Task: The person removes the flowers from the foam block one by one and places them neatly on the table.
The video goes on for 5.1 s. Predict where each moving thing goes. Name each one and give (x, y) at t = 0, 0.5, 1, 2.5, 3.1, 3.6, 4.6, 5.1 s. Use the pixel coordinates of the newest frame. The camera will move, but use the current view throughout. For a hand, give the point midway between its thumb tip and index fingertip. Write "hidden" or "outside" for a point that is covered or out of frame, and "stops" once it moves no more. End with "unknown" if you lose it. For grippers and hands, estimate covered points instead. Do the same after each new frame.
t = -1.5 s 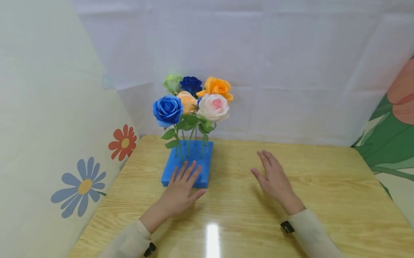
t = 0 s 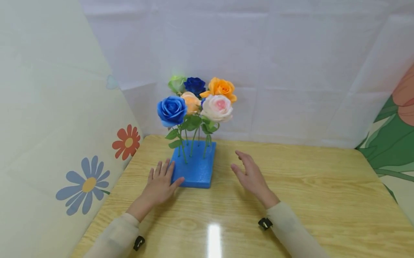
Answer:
pale pink rose: (217, 109) (217, 109) (217, 109) (217, 109) (216, 110) (217, 111) (222, 121) (227, 105)
right hand: (220, 157) (214, 154) (210, 153) (195, 147) (191, 146) (190, 146) (193, 148) (197, 143)

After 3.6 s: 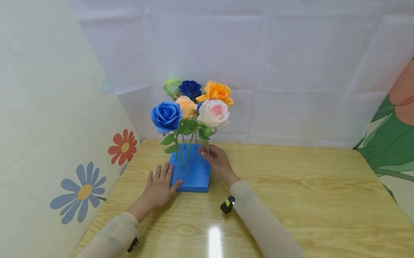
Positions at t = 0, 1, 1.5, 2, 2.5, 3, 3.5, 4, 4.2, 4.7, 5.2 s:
pale pink rose: (213, 114) (218, 125) (223, 108) (231, 96) (249, 90) (252, 95) (245, 105) (237, 117) (235, 122) (228, 132) (222, 139)
right hand: (187, 150) (190, 151) (194, 147) (202, 148) (213, 149) (219, 156) (218, 163) (214, 173) (213, 176) (208, 181) (205, 186)

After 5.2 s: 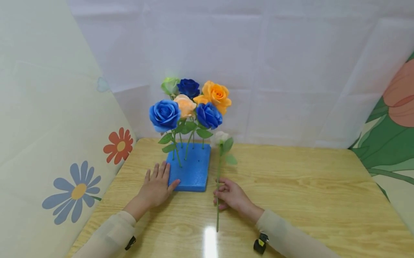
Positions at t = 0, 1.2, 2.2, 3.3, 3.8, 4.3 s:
right hand: (202, 186) (205, 187) (193, 171) (175, 159) (169, 156) (164, 154)

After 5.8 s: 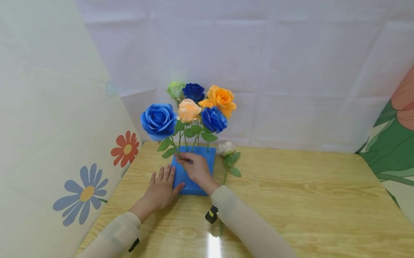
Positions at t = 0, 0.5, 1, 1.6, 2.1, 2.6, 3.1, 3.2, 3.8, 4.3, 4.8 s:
open bright blue rose: (158, 121) (153, 122) (159, 130) (188, 131) (212, 127) (230, 123) (250, 116) (253, 116) (251, 116) (252, 123) (249, 133)
right hand: (165, 157) (167, 164) (173, 175) (189, 177) (205, 177) (218, 178) (229, 179) (230, 178) (234, 178) (236, 179) (236, 184)

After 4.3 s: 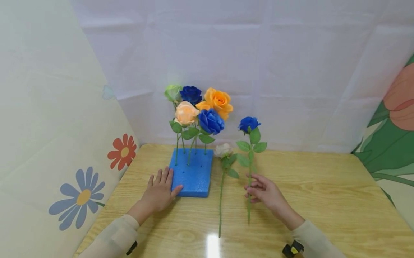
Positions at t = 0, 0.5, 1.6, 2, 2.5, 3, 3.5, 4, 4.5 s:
open bright blue rose: (249, 125) (247, 134) (241, 145) (239, 148) stops
right hand: (234, 180) (234, 186) (231, 191) (228, 191) (230, 191) (230, 192) (225, 187) (213, 178) (202, 171)

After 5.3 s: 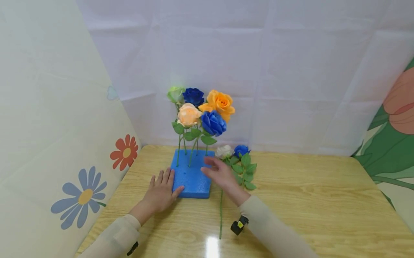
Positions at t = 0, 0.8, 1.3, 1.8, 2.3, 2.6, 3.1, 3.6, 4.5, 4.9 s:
royal blue rose: (213, 123) (213, 123) (213, 123) (212, 123) (217, 126) (222, 121) (226, 115) (235, 126) (254, 123) (265, 121)
right hand: (190, 162) (181, 153) (179, 152) (177, 152) (178, 153) (179, 150) (186, 149) (194, 159) (219, 172) (230, 174)

